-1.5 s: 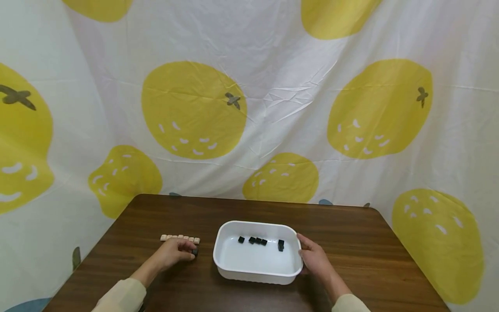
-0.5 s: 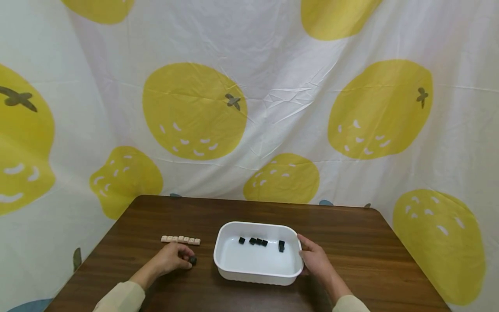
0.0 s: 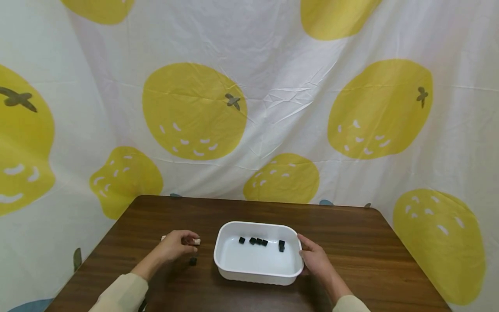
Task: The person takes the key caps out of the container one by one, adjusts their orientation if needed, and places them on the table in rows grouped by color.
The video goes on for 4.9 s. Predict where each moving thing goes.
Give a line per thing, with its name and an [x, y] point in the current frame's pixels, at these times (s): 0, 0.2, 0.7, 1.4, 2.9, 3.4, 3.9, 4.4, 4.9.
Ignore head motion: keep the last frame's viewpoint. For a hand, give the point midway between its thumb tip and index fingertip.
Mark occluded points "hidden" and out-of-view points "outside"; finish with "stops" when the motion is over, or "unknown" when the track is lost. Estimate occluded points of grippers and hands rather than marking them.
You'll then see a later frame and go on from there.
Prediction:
black key cap: [281, 249] [281, 249] [281, 249] [281, 249] [276, 243] [272, 240] [262, 238] [242, 234] [224, 237]
left hand: [205, 239] [217, 230] [259, 229] [281, 239] [278, 241] [275, 239] [265, 236] [246, 231] [230, 234]

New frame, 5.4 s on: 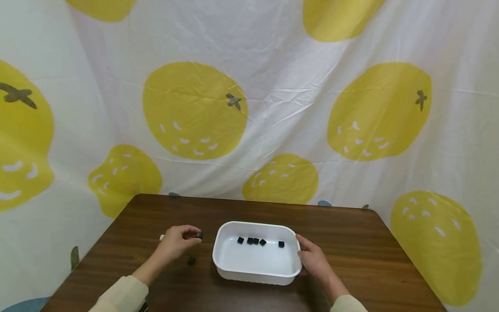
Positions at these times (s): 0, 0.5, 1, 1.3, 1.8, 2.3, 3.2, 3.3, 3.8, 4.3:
black key cap: [200, 235] [183, 246] [185, 258] stops
left hand: [207, 232] [193, 242] [191, 255] [192, 256] [193, 255] [197, 245] [246, 232] [250, 233] [253, 236] [254, 241]

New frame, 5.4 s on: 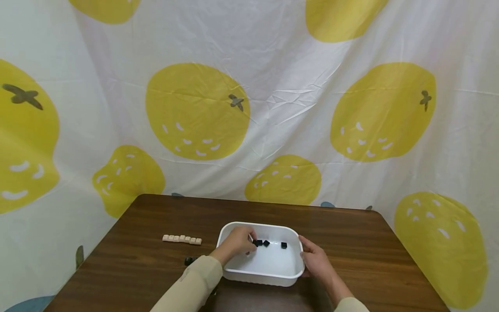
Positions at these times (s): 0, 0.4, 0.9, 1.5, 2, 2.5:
black key cap: [254, 242] [256, 239] [255, 239] [254, 238] [252, 235] [237, 228]
left hand: [257, 240] [258, 237] [260, 235] [258, 235] [256, 232] [242, 225]

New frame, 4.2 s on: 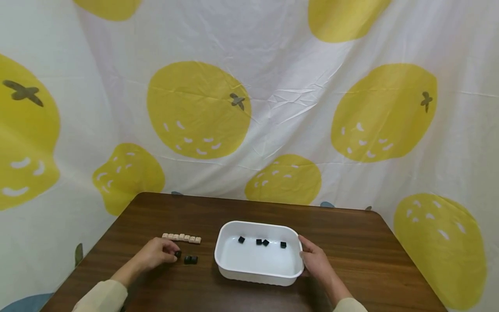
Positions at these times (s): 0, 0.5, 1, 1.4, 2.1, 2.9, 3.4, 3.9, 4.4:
left hand: [185, 250] [188, 254] [188, 253] [191, 243] [249, 225] [260, 241] [262, 243] [262, 241] [262, 237]

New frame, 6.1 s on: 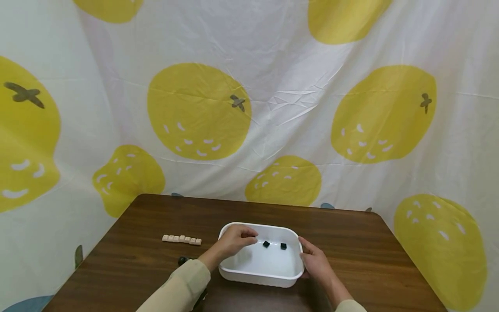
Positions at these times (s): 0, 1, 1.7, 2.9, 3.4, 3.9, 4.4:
black key cap: hidden [251, 256] [258, 243] hidden [246, 235] [229, 232] [194, 233]
left hand: [260, 234] [253, 253] [260, 241] [257, 231] [251, 231] [235, 228] [202, 229]

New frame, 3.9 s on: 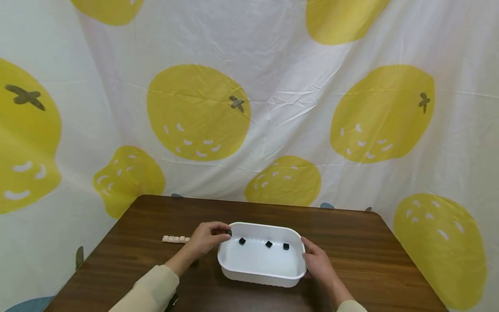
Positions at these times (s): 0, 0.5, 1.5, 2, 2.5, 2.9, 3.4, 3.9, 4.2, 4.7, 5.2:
black key cap: [228, 232] [194, 234] [175, 259] stops
black key cap: [242, 241] [242, 241] [242, 241] [242, 241] [242, 241] [242, 241] [245, 241] [248, 241] [249, 240] [255, 240] [257, 240]
left hand: [234, 229] [202, 230] [183, 255] [185, 252] [212, 227] [244, 230] [253, 232] [247, 238] [249, 238] [257, 237] [258, 236]

